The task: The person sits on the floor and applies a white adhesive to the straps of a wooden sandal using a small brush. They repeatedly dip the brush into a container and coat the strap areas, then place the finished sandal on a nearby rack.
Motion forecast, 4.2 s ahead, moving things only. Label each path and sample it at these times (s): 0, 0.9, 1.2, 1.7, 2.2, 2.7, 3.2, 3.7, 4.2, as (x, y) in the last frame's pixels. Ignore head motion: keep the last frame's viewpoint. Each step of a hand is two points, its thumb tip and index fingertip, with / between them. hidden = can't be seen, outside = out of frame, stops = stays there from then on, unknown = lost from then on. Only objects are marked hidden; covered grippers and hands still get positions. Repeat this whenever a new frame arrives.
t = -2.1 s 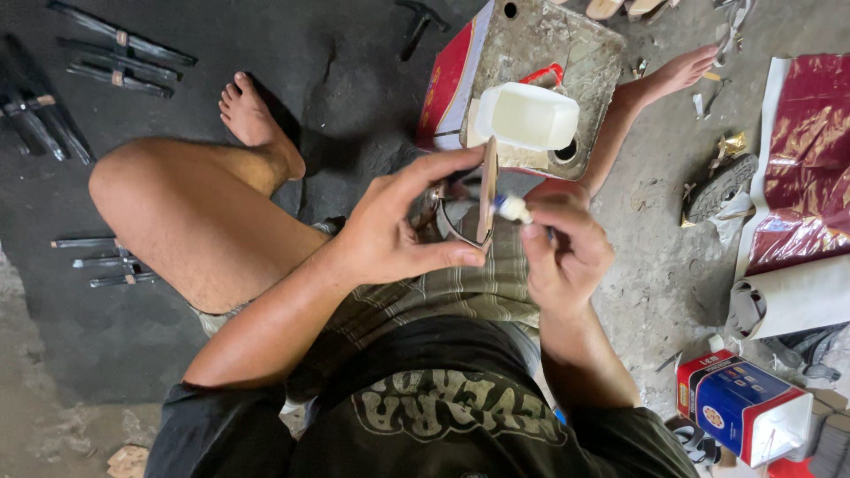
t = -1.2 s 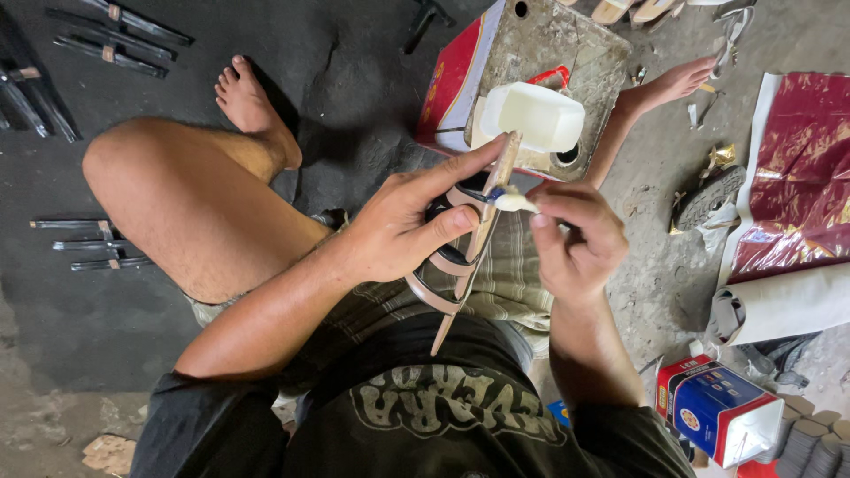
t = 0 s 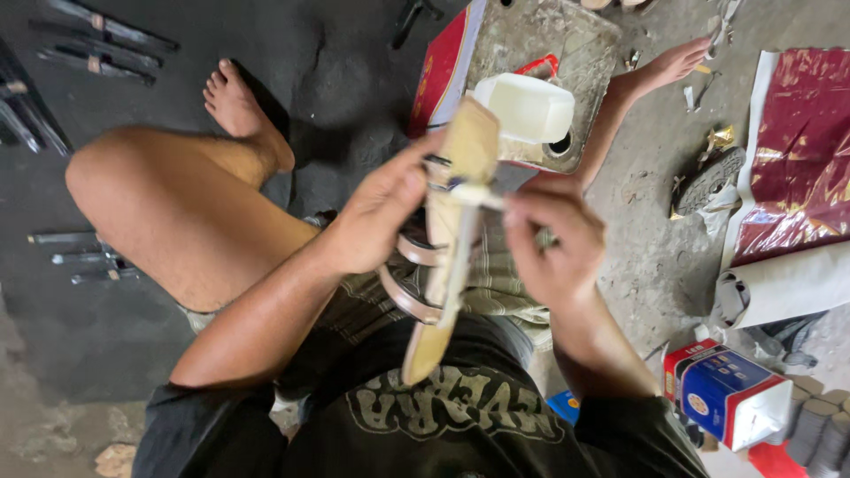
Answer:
blue and white toothbrush: (502, 203) (579, 108) (603, 179) (524, 184) (519, 211) (513, 221) (523, 228) (513, 242) (529, 278)
wooden sandal with tan straps: (449, 239) (434, 182) (443, 194) (467, 228) (464, 226) (463, 212) (465, 208) (451, 187) (443, 187)
left hand: (427, 177)/(459, 131) (402, 142)/(410, 87) (427, 186)/(402, 71) (469, 245)/(465, 115) (467, 238)/(451, 110) (463, 219)/(436, 100) (465, 226)/(438, 107) (452, 228)/(397, 92) (443, 230)/(378, 96)
right hand: (520, 206)/(522, 192) (540, 116)/(543, 109) (579, 168)/(580, 164) (523, 190)/(528, 180) (521, 211)/(528, 201) (515, 223)/(520, 212) (530, 225)/(538, 215) (515, 241)/(524, 231) (520, 274)/(519, 264)

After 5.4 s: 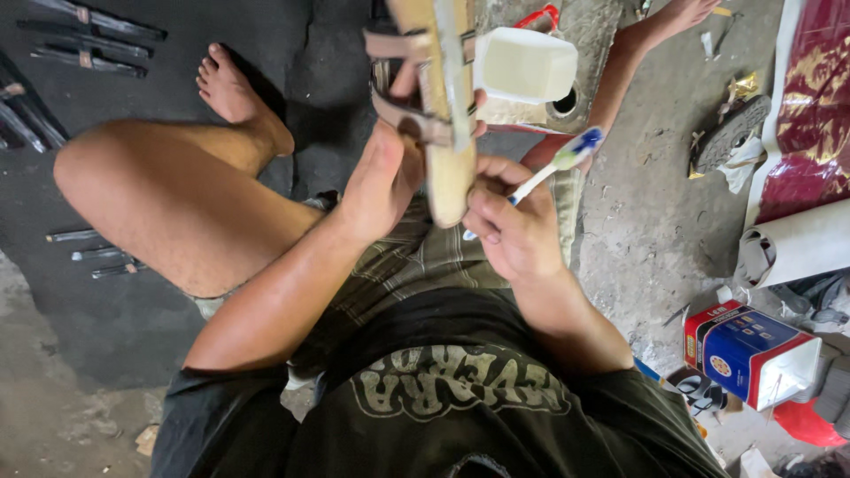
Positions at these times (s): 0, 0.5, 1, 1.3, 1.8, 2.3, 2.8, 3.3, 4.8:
blue and white toothbrush: (534, 182) (560, 72) (575, 133) (502, 152) (467, 171) (491, 149) (476, 163) (462, 223) (572, 73)
wooden sandal with tan straps: (438, 86) (395, 68) (412, 74) (434, 72) (428, 66) (439, 66) (433, 66) (412, 79) (424, 85)
left hand: (384, 140)/(422, 72) (360, 84)/(379, 41) (378, 94)/(397, 52) (401, 113)/(425, 69) (399, 109)/(421, 68) (411, 107)/(438, 70) (400, 102)/(427, 62) (378, 91)/(412, 58) (429, 135)/(399, 99)
right hand: (482, 198)/(470, 171) (551, 66)/(549, 57) (582, 131)/(583, 123) (506, 152)/(508, 138) (475, 169)/(480, 161) (497, 150)/(499, 138) (478, 168)/(482, 156) (432, 209)/(463, 188) (531, 76)/(529, 66)

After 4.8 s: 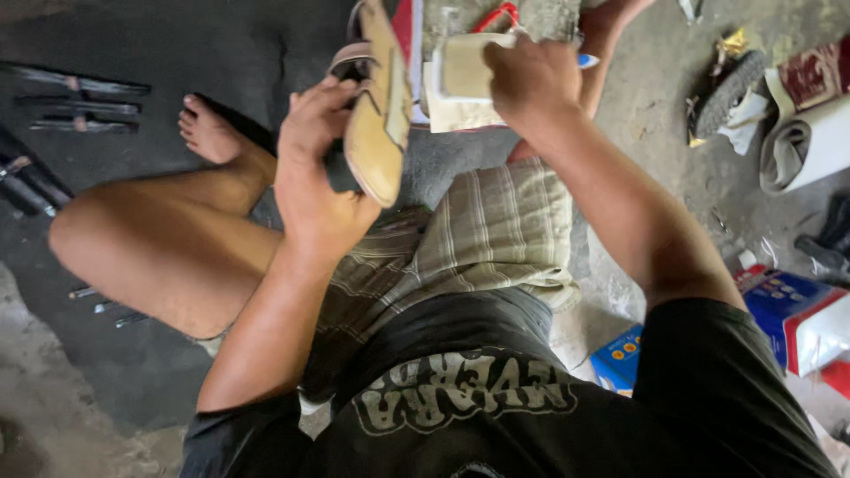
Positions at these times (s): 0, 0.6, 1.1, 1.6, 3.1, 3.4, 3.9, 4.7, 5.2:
blue and white toothbrush: (538, 61) (493, 194) (468, 203) (475, 204) (488, 154) (484, 168) (492, 169) (482, 231) (481, 224)
wooden sandal with tan straps: (379, 100) (415, 107) (408, 98) (413, 118) (443, 195) (446, 197) (447, 196) (441, 182) (441, 177)
left hand: (393, 148)/(355, 118) (411, 190)/(396, 194) (405, 184)/(408, 176) (416, 181)/(399, 136) (420, 205)/(391, 103) (414, 193)/(385, 99) (417, 195)/(392, 104) (406, 170)/(375, 90) (406, 171)/(381, 85)
right hand: (498, 71)/(494, 61) (498, 203)/(493, 183) (472, 213)/(471, 195) (476, 207)/(482, 194) (491, 155)/(495, 142) (484, 170)/(490, 160) (494, 169)/(497, 157) (484, 227)/(486, 214) (483, 224)/(486, 211)

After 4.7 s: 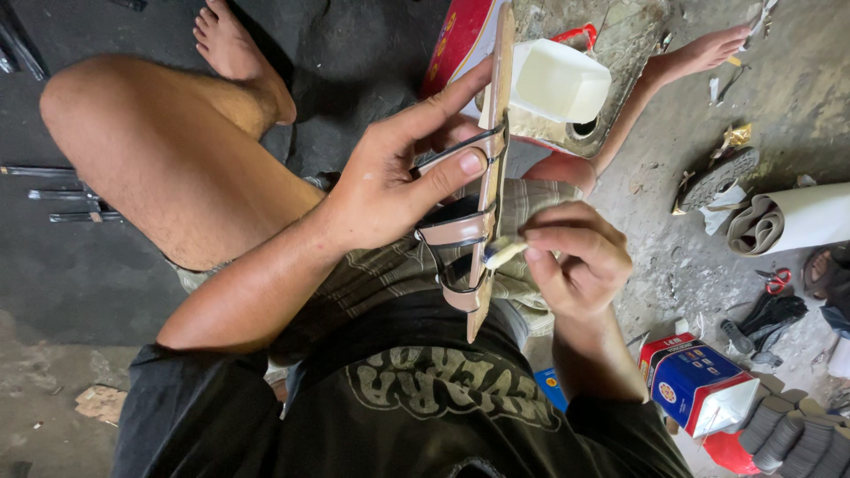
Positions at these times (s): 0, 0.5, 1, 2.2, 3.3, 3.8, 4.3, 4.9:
blue and white toothbrush: (523, 246) (524, 238) (521, 266) (665, 284) hidden hidden outside (543, 153)
wooden sandal with tan straps: (486, 183) (486, 178) (503, 186) (420, 228) hidden outside outside hidden
left hand: (485, 166)/(479, 74) (483, 166)/(485, 71) (486, 160)/(479, 73) (444, 112)/(485, 154) (412, 62)/(435, 60) (409, 60)/(435, 61) (432, 69)/(449, 54) (408, 113)/outside
right hand: (526, 242)/(533, 230) (526, 238)/(533, 228) (524, 257)/(534, 248) (551, 232)/(603, 223) unknown

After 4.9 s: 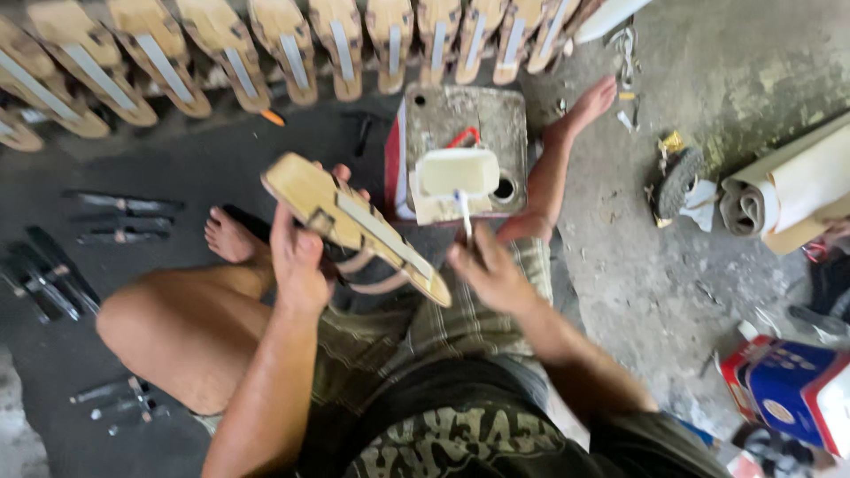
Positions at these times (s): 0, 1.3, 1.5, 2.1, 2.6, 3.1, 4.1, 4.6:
blue and white toothbrush: (467, 228) (457, 247) (464, 240) (460, 251) (463, 253) (470, 272) (462, 236) (464, 234)
wooden sandal with tan straps: (356, 228) (415, 222) (415, 222) (413, 226) (418, 239) (412, 249) (402, 274) (392, 285)
left hand: (315, 243)/(314, 169) (427, 282)/(417, 247) (426, 286)/(421, 250) (429, 287)/(408, 245) (431, 297)/(411, 242) (428, 298)/(396, 225) (396, 276)/(399, 212) (384, 269)/(390, 209)
right hand: (457, 253)/(461, 239) (471, 256)/(466, 243) (473, 250)/(469, 238) (468, 257)/(465, 246) (473, 257)/(469, 248) (471, 271)/(473, 261) (468, 241)/(470, 226) (469, 233)/(470, 222)

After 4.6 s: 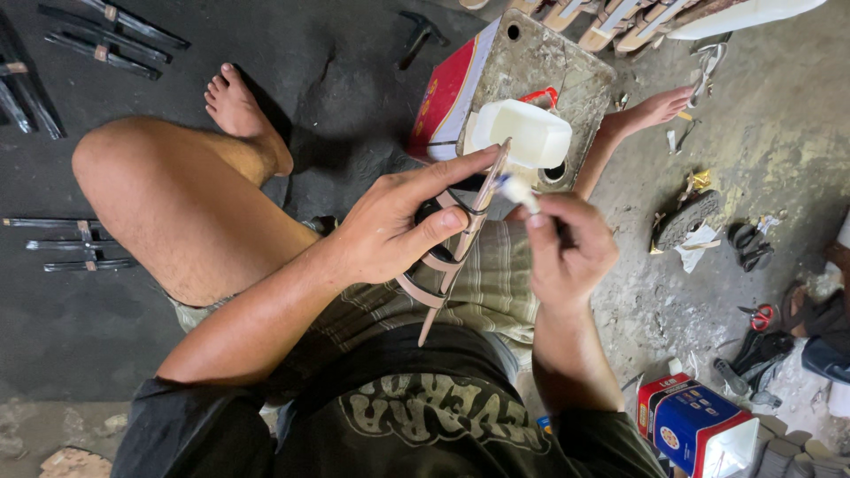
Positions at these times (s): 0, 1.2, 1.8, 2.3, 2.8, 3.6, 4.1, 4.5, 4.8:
blue and white toothbrush: (534, 208) (508, 221) (522, 210) (515, 218) (506, 237) (569, 132) (560, 149) (552, 224) (523, 219)
wooden sandal with tan straps: (461, 243) (444, 241) (447, 242) (444, 244) (445, 244) (437, 246) (448, 212) (468, 227) (474, 235)
left hand: (465, 223)/(486, 154) (443, 185)/(463, 127) (448, 188)/(467, 131) (440, 181)/(460, 133) (442, 181)/(465, 131) (404, 146)/(447, 162) (433, 176)/(431, 116) (465, 224)/(453, 123) (472, 234)/(467, 133)
right hand: (540, 209)/(548, 198) (516, 217)/(522, 210) (529, 213)/(535, 202) (520, 217)/(525, 209) (517, 233)/(516, 225) (570, 155)/(573, 140) (557, 150)/(563, 145) (549, 223)/(550, 212) (527, 222)/(531, 213)

